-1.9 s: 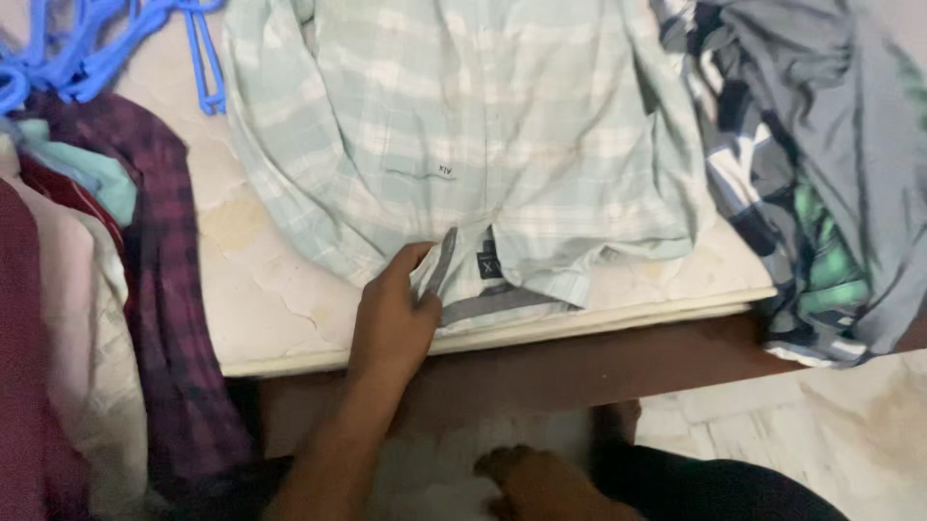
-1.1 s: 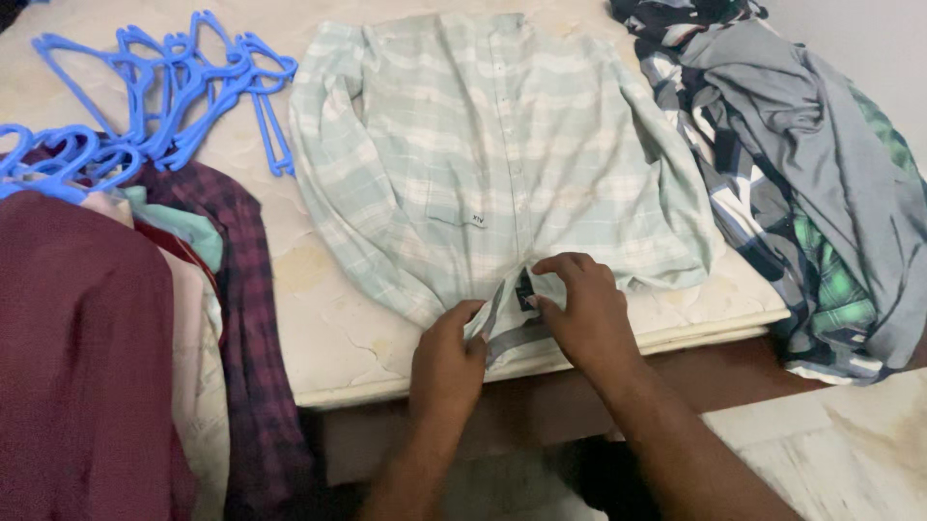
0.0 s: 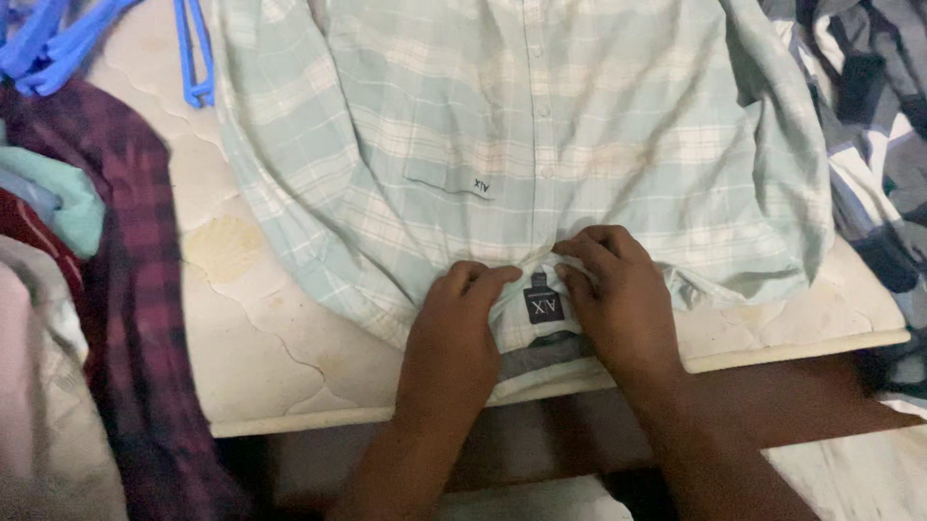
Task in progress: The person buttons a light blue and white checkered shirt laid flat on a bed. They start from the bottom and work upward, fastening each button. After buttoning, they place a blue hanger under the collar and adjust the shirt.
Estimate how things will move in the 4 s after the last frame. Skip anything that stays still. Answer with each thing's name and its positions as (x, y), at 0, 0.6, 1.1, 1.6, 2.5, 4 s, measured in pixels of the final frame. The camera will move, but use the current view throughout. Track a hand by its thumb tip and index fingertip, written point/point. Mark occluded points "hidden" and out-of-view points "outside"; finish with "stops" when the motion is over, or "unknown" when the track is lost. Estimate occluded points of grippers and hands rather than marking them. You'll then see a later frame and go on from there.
light blue and white checkered shirt: (529, 137) (522, 180) (518, 212) (522, 201) (518, 195) (516, 176)
left hand: (478, 316)/(513, 271) (511, 298)/(512, 285) (515, 286)/(508, 290) (517, 304)/(500, 298) (525, 292)/(519, 280) (528, 296)/(524, 281)
right hand: (562, 271)/(562, 249) (552, 281)/(550, 248) (542, 287)/(545, 243) (557, 272)/(554, 263) (540, 291)/(548, 282) (541, 284)/(542, 297)

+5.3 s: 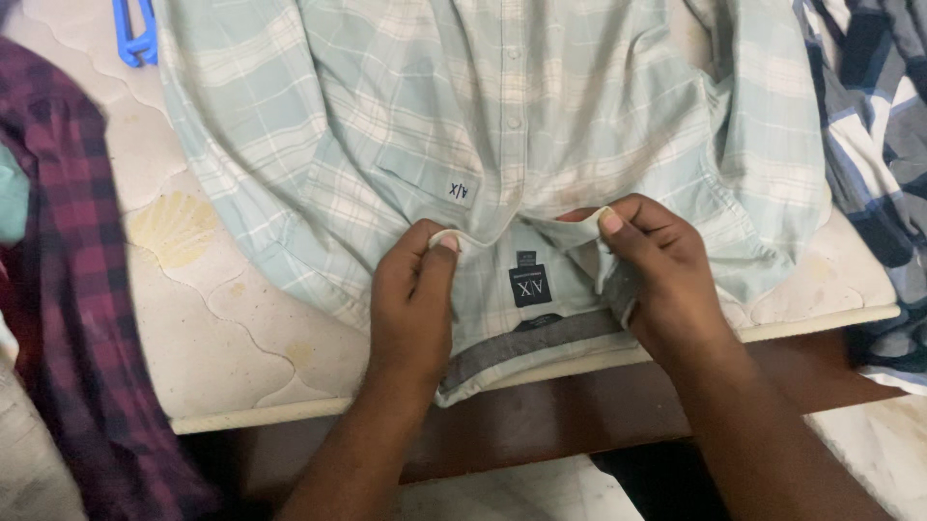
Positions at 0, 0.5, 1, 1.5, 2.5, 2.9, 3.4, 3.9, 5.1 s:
left hand: (451, 244)/(471, 256) (463, 280)/(477, 247) (503, 276)/(501, 263) (499, 289)/(499, 273) (510, 289)/(504, 279) (510, 288)/(504, 273) (484, 268)/(493, 253) (433, 268)/(458, 255) (510, 278)/(508, 268)
right hand: (605, 217)/(595, 234) (598, 252)/(565, 240) (519, 290)/(525, 251) (519, 286)/(524, 258) (525, 289)/(524, 273) (527, 287)/(530, 278) (552, 256)/(547, 255) (613, 241)/(626, 230) (542, 283)/(547, 266)

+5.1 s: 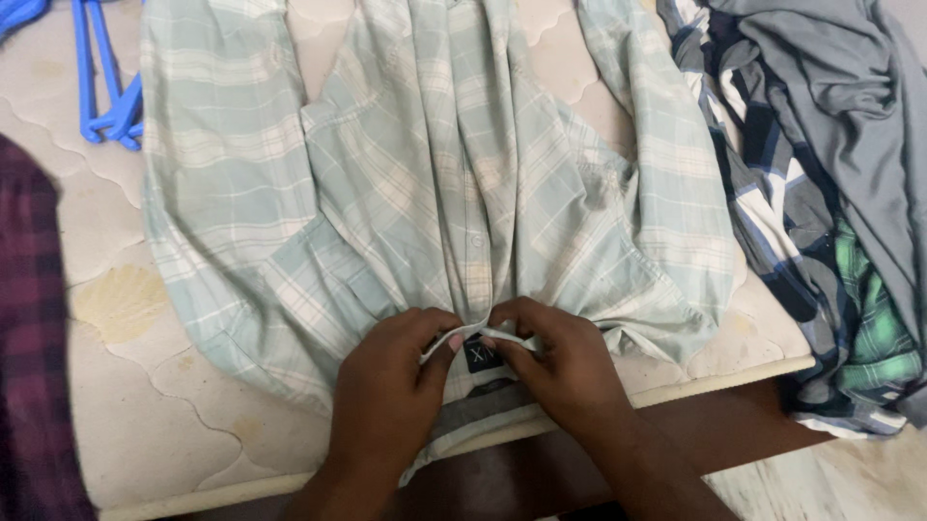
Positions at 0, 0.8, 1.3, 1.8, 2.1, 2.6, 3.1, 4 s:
left hand: (459, 339)/(458, 329) (468, 343)/(466, 326) (467, 341)/(469, 326) (469, 346)/(470, 334) (472, 349)/(466, 333) (473, 344)/(469, 322) (473, 346)/(471, 326) (480, 350)/(479, 332)
right hand: (492, 341)/(496, 324) (502, 340)/(491, 321) (486, 344)/(497, 327) (493, 345)/(494, 319) (497, 340)/(490, 334) (495, 337)/(487, 341) (495, 335)/(488, 345) (500, 328)/(493, 355)

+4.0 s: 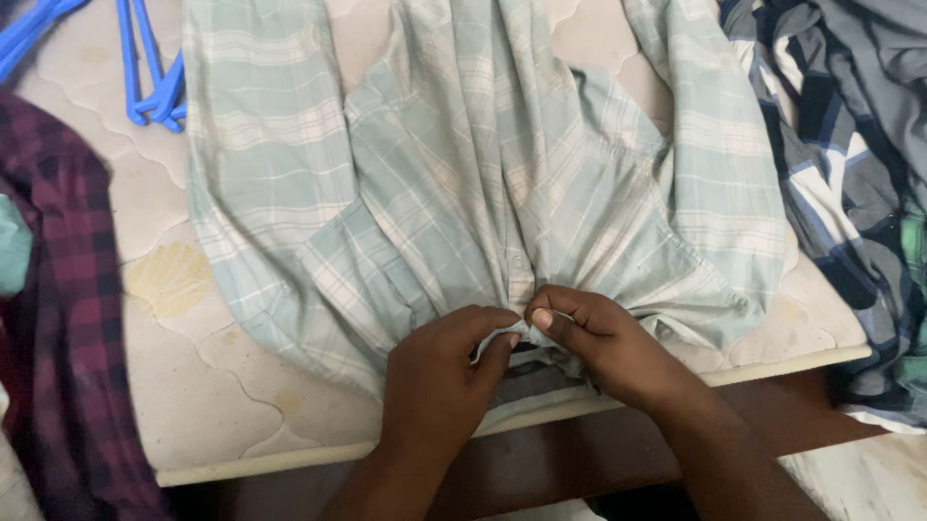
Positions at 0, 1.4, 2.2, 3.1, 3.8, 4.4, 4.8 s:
left hand: (515, 335)/(513, 316) (477, 326)/(490, 302) (507, 335)/(501, 325) (500, 331)/(495, 319) (503, 317)/(497, 317) (503, 340)/(494, 324) (502, 339)/(500, 324)
right hand: (534, 313)/(526, 340) (577, 319)/(543, 309) (524, 333)/(516, 313) (529, 331)/(519, 312) (517, 331)/(527, 304) (520, 326)/(518, 320) (523, 325)/(524, 343)

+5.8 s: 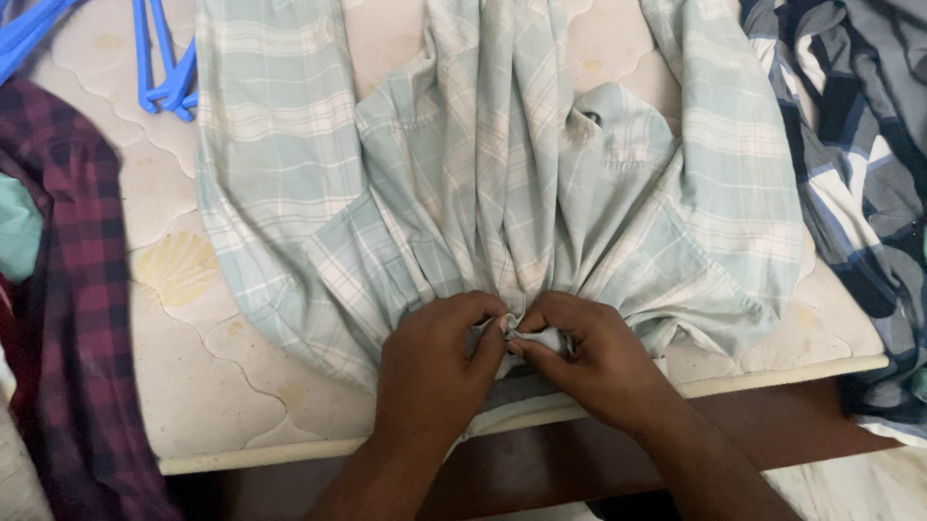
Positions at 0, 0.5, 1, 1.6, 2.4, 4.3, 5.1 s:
light blue and white checkered shirt: (504, 188) (501, 188) (499, 188) (501, 191) (509, 192) (511, 190) (531, 128)
left hand: (502, 327)/(498, 320) (502, 320)/(505, 314) (502, 323)/(500, 320) (516, 321)/(499, 285) (441, 310)/(452, 277) (460, 225)/(428, 170) (506, 257)/(465, 157)
right hand: (516, 349)/(519, 343) (523, 344)/(517, 329) (525, 339)/(515, 323) (595, 304)/(574, 289) (596, 273)/(590, 286) (611, 221)/(634, 189) (563, 216)/(573, 155)

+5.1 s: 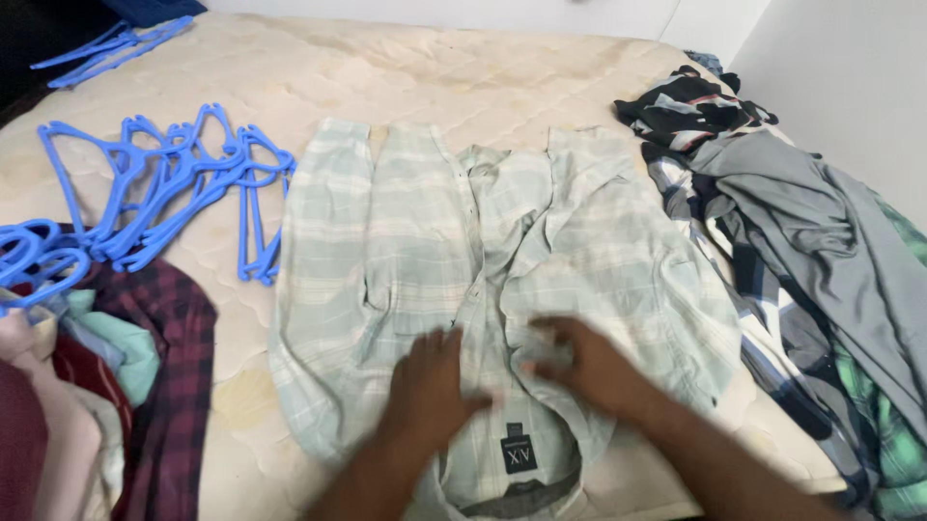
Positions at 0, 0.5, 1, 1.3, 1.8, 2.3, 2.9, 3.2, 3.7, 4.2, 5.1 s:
light blue and white checkered shirt: (500, 304) (483, 325) (504, 323) (507, 313) (504, 307) (504, 316) (498, 324) (479, 323) (483, 316) (498, 316) (488, 310)
blue plastic hanger: (251, 200) (251, 200) (251, 200) (251, 200) (229, 214) (224, 245) (111, 268) (137, 234) (420, 439) (468, 480) (488, 442)
left hand: (490, 403)/(455, 327) (425, 487)/(448, 405) (292, 356)/(277, 320) (270, 311)/(248, 272) (266, 292)/(237, 287) (192, 289)/(179, 294) outside (33, 401)/(27, 365) (217, 436)/(250, 430) (285, 445)/(311, 446) (459, 454)/(449, 417)
right hand: (530, 367)/(535, 320) (578, 434)/(562, 397) (548, 472)/(526, 404) (559, 456)/(529, 389) (558, 435)/(530, 377) (553, 471)/(532, 397) (592, 456)/(589, 424) (595, 457)/(597, 424) (614, 457)/(613, 437) (630, 455)/(628, 423) (518, 505)/(525, 425)

